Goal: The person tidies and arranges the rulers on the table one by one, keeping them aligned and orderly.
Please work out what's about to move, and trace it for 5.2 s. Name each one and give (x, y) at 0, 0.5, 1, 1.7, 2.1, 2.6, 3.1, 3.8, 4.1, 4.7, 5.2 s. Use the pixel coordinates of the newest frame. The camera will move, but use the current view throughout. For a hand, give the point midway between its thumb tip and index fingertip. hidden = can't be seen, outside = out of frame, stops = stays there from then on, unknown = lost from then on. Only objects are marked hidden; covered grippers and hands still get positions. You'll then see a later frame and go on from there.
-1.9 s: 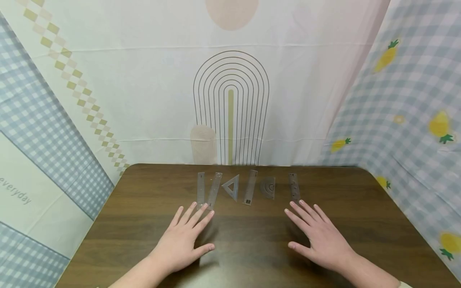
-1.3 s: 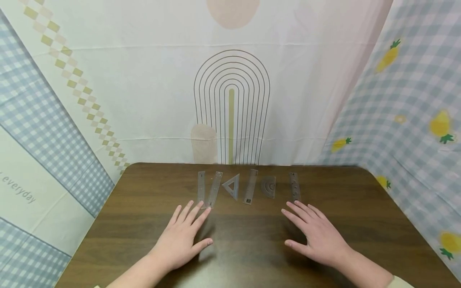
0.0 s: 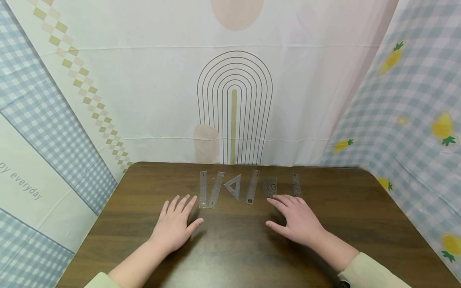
right hand: (268, 210) (257, 206) (252, 201) (240, 192) (234, 191) (223, 188) (216, 178) (207, 176) stops

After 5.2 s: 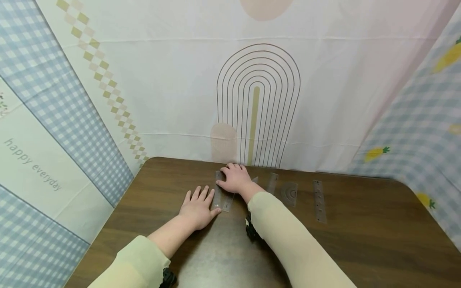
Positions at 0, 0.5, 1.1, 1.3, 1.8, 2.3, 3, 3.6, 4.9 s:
clear straight plastic ruler: (218, 190) (217, 189) (219, 186) (218, 186) (219, 187) (224, 186) (226, 193) (226, 204) (221, 241)
right hand: (220, 175) (221, 171) (223, 167) (223, 167) (224, 167) (230, 166) (233, 173) (234, 183) (228, 216)

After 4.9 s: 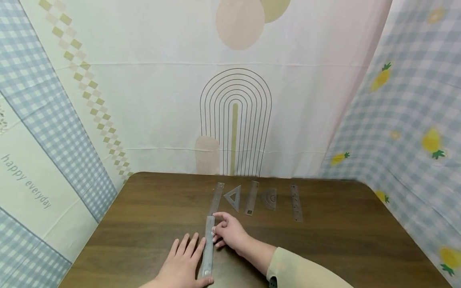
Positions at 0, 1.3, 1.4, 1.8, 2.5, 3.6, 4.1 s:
left hand: (212, 257) (210, 263) (210, 263) (211, 261) (211, 260) (214, 244) (215, 231)
right hand: (214, 221) (213, 228) (213, 228) (215, 228) (214, 227) (224, 227) (225, 222)

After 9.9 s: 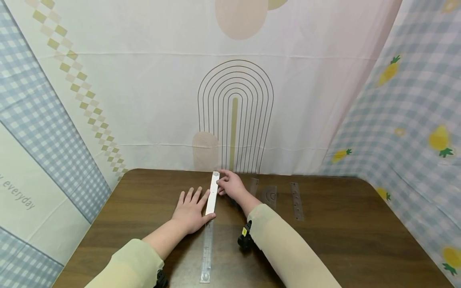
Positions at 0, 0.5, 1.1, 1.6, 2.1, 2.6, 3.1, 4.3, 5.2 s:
clear straight plastic ruler: (213, 192) (214, 190) (217, 193) (222, 198) (224, 208) (225, 222) (226, 238) (223, 250) (223, 250)
right hand: (219, 175) (220, 173) (223, 174) (227, 178) (230, 187) (230, 199) (230, 214) (225, 226) (225, 228)

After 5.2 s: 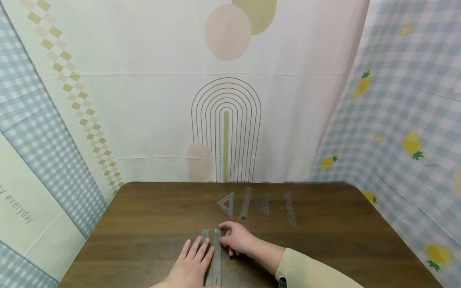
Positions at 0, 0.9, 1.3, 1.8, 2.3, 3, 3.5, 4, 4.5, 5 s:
right hand: (219, 234) (220, 236) (220, 236) (220, 237) (219, 237) (219, 236) (224, 234) (233, 228) (239, 223) (244, 218)

